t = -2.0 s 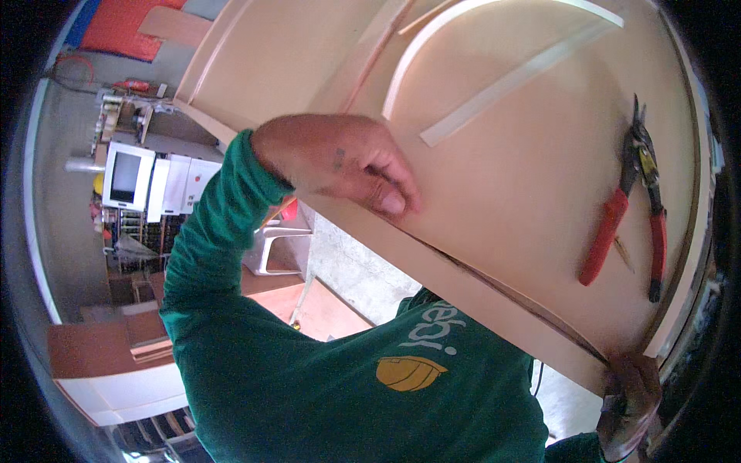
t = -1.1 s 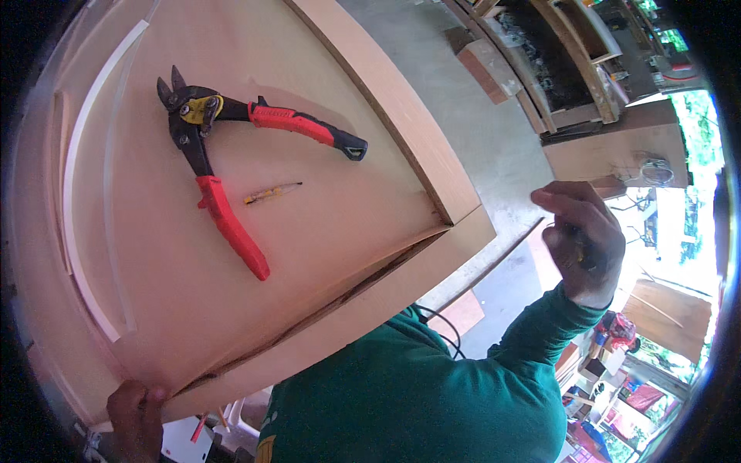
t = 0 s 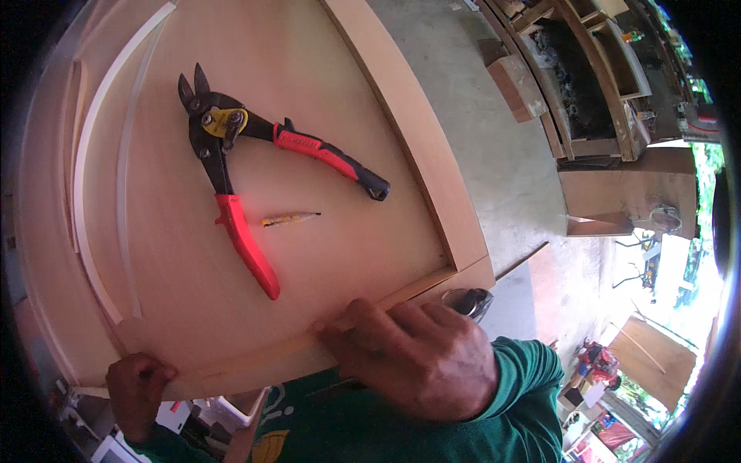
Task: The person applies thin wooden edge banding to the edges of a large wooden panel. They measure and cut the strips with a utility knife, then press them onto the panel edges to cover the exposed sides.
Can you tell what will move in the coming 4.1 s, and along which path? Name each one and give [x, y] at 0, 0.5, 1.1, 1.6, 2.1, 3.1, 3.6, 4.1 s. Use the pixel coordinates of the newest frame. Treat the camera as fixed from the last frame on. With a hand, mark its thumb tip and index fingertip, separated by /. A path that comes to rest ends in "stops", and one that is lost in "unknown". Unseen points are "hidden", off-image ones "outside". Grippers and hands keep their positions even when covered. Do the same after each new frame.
black utility knife: [446, 318] [453, 347] [507, 321] hidden hidden [462, 307] [470, 305] [566, 198]
long wooden edge banding strip: [307, 345] [318, 339] [256, 356] [273, 346] [229, 374] [286, 351] [262, 351] [295, 332]
left hand: [163, 375]/[155, 375] [165, 374]/[153, 372] [208, 389]/[173, 380] [235, 386]/[199, 370] [227, 394]/[206, 387] [207, 390]/[160, 365] [410, 338]/[399, 295] [400, 346]/[409, 301]
right hand: [368, 366]/[337, 333] [426, 349]/[394, 308] [468, 314]/[463, 275] [454, 253]/[450, 202] unknown

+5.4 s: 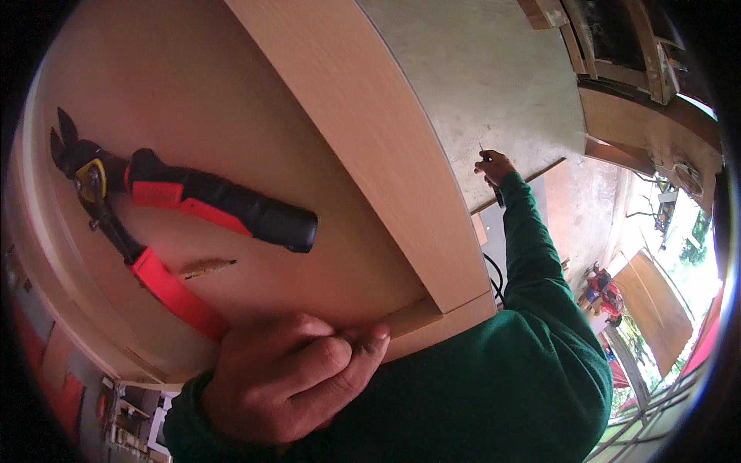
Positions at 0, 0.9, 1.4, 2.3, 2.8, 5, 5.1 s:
black utility knife: [492, 176] [479, 171] [488, 169] [532, 137] [565, 227] hidden hidden
long wooden edge banding strip: [249, 359] [266, 395] [215, 359] [173, 418] hidden hidden [26, 184]
left hand: [353, 364]/[376, 336] [387, 333]/[390, 316] [328, 326]/[319, 321] [199, 430]/[163, 432] [85, 341]/[81, 340] unknown
right hand: [475, 164]/[477, 158] [468, 171]/[469, 165] [477, 163]/[478, 165] [544, 108]/[540, 98] [600, 190]/[604, 167] unknown

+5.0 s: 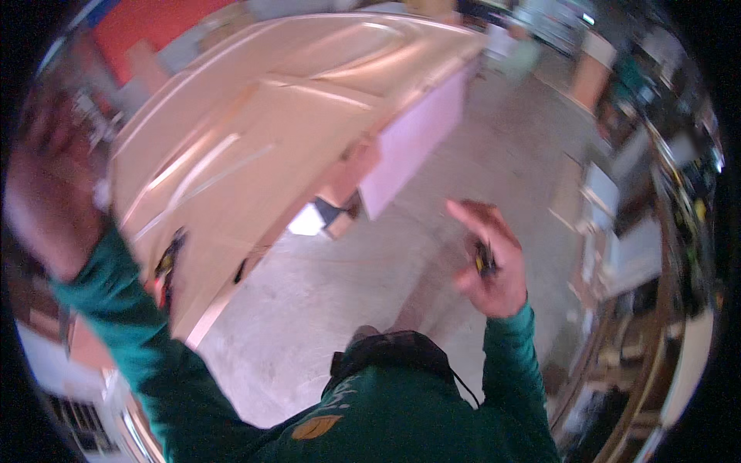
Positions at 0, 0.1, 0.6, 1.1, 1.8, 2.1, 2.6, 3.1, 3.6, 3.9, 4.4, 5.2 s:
black utility knife: [484, 258] [450, 258] [418, 163] [418, 140] [396, 109] [371, 106] [357, 105] [345, 105] [349, 103] [350, 104] [362, 106] [355, 111]
shorter wooden edge banding strip: hidden [249, 174] [310, 153] [327, 143] [330, 120] [315, 116] [311, 106] [312, 114] [321, 114] [319, 119] [321, 115] [310, 113]
right hand: [439, 277]/[450, 209] [411, 285]/[409, 215] [399, 165]/[397, 153] [404, 149]/[397, 136] [390, 113]/[385, 103] [374, 109]/[369, 100] [356, 110]/[354, 100] [349, 111]/[354, 101] [353, 113]/[357, 99] [353, 111]/[356, 98] [359, 116]/[364, 100] [355, 117]/[358, 103]

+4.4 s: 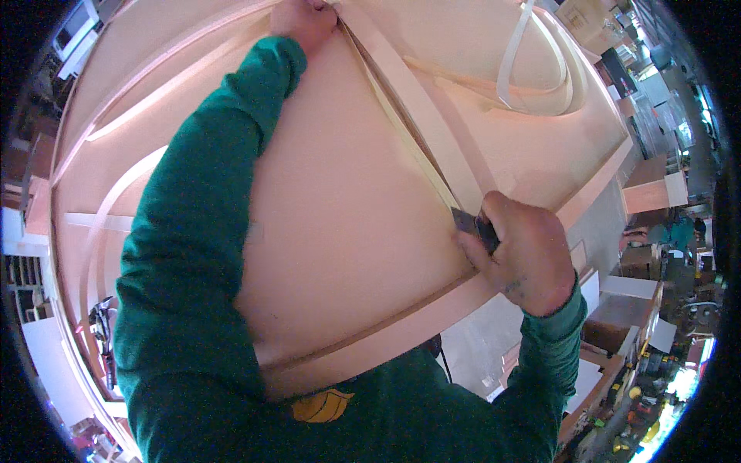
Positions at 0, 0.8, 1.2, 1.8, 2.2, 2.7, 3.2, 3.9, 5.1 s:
black utility knife: [480, 229] [457, 225] [462, 222] [479, 209] [489, 215] [425, 252] [482, 281] [544, 226] [468, 179]
shorter wooden edge banding strip: [403, 133] [387, 127] [392, 125] [406, 110] [380, 146] [349, 175] [349, 175] [349, 175] hidden
curved pale edge banding strip: [116, 194] [116, 194] [116, 194] [116, 194] [116, 194] [116, 199] [188, 212] [166, 220] [166, 220]
left hand: [329, 12]/[324, 17] [355, 72]/[338, 28] [360, 70]/[341, 30] [382, 47]/[350, 42] [316, 66]/[278, 28] [134, 231]/[117, 180] [211, 213]/[211, 198] [386, 355]/[375, 325] [312, 281]/[285, 240]
right hand: [464, 240]/[491, 225] [456, 236]/[480, 222] [460, 235]/[486, 222] [463, 236]/[488, 227] [466, 246]/[486, 237] [418, 289]/[447, 268] [457, 324]/[490, 295] [546, 270]/[556, 244] [410, 143]/[411, 139]

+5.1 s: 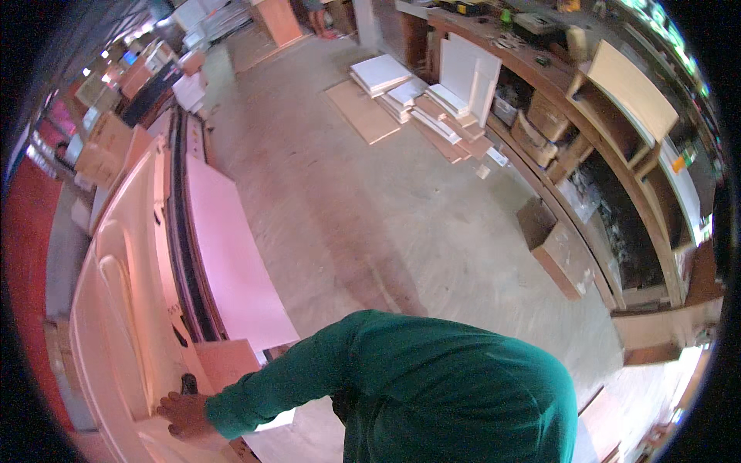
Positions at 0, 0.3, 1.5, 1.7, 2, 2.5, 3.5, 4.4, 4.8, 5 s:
right hand: [179, 430]/[180, 423] [233, 462]/[219, 460] unknown

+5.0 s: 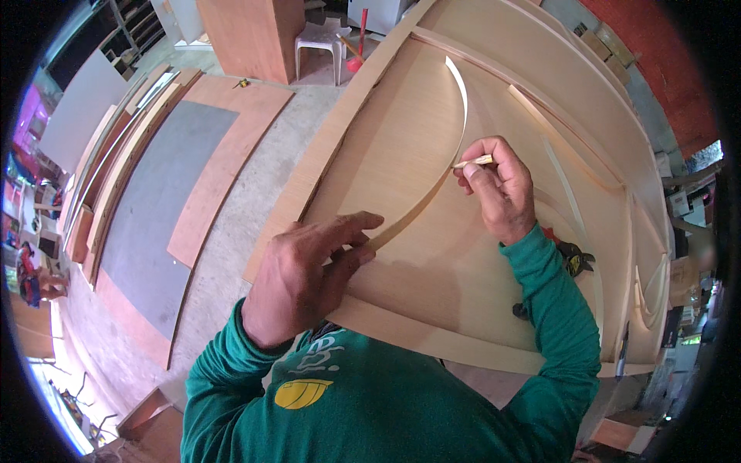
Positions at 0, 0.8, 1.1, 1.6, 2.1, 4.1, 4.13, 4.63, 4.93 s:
short yellow pencil: [472, 162] [448, 164] [439, 173] [440, 174] [438, 173] [440, 189] [440, 189] [462, 162] [470, 153]
shorter wooden edge banding strip: [434, 191] [417, 182] [417, 184] [416, 188] [417, 187] [415, 198] [414, 198] [421, 184] [430, 175]
left hand: [360, 250]/[371, 221] [363, 233]/[385, 208] [368, 240]/[388, 215] [366, 239]/[389, 216] [372, 240]/[389, 215] [369, 246]/[388, 220] [369, 248]/[388, 221] [370, 242]/[385, 216] [361, 234]/[367, 206]
right hand: [467, 164]/[466, 157] [445, 173]/[444, 163] [438, 179]/[438, 170] [437, 181]/[437, 173] [436, 180]/[438, 172] [436, 196]/[436, 189] [437, 199]/[437, 190] [455, 168]/[455, 163] [463, 155]/[464, 151]

